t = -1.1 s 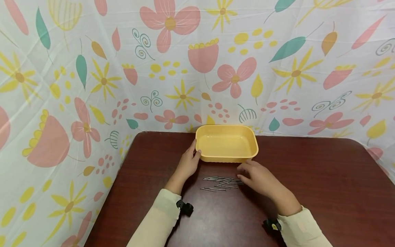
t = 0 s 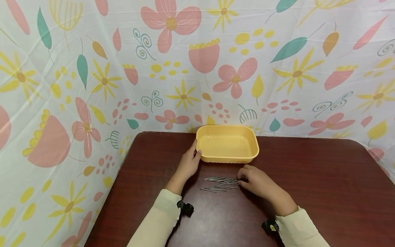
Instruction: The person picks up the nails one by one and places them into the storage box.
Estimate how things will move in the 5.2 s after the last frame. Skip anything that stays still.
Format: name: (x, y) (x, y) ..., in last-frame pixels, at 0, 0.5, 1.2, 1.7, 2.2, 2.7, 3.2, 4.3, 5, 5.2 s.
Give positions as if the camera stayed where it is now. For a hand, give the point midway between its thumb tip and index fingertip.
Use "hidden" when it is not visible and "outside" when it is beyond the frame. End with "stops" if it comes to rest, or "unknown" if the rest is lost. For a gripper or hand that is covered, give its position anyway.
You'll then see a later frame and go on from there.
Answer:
short metal nail: (236, 180) (236, 180) (236, 180) (236, 180) (236, 178) (235, 174) (235, 169) (234, 155) (232, 152) (232, 152)
right hand: (246, 182) (246, 182) (246, 182) (247, 182) (247, 180) (245, 176) (244, 171) (243, 157) stops

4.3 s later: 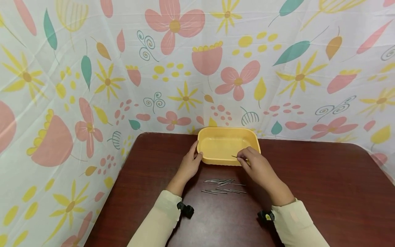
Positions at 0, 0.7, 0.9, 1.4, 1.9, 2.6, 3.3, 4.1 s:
short metal nail: (236, 157) (235, 154) (235, 154) (206, 148) stops
right hand: (244, 159) (243, 156) (243, 157) (243, 154) (243, 153) (242, 159) (239, 169) (238, 181)

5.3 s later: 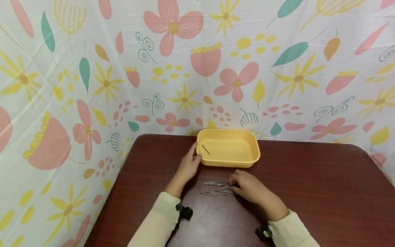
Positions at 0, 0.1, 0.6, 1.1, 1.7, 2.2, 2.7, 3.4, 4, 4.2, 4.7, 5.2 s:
long metal nail: (223, 189) (223, 189) (223, 188) (225, 184) (225, 179) (225, 172) (228, 165) (232, 157) (242, 154) (222, 145) stops
right hand: (238, 188) (238, 188) (238, 187) (239, 184) (238, 179) (239, 173) (241, 168) (246, 160) (245, 156) (245, 153) (246, 155) (244, 159)

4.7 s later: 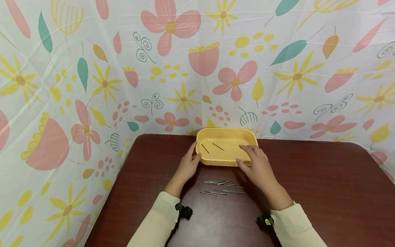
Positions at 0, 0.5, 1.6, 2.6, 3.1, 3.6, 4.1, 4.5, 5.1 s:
long metal nail: hidden hidden hidden (228, 185) (228, 185) (228, 185) (228, 184) (228, 181) (227, 176)
right hand: (245, 154) (243, 158) (237, 178) (242, 186) (242, 186) (242, 186) (243, 185) (242, 184) (242, 178)

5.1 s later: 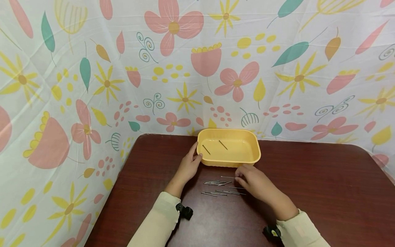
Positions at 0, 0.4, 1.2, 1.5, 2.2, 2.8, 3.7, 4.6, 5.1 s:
long metal nail: (228, 177) (229, 171) (231, 161) (231, 159) (232, 156) (225, 147) stops
right hand: (243, 179) (243, 174) (245, 165) (245, 163) (245, 160) (243, 155) (243, 158) (242, 171) (240, 180)

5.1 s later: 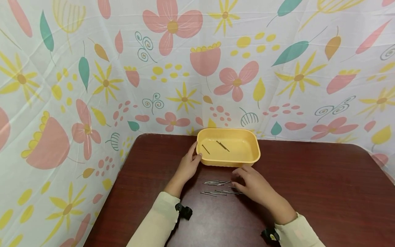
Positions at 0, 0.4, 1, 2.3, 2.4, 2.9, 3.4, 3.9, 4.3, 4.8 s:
thin metal nail: (233, 187) (233, 187) (233, 187) (234, 187) (234, 187) (233, 185) (232, 181) (232, 178) (232, 173) (232, 166)
right hand: (239, 180) (241, 186) (244, 188) (245, 188) (245, 188) (244, 187) (244, 183) (243, 181) (242, 176) (243, 168)

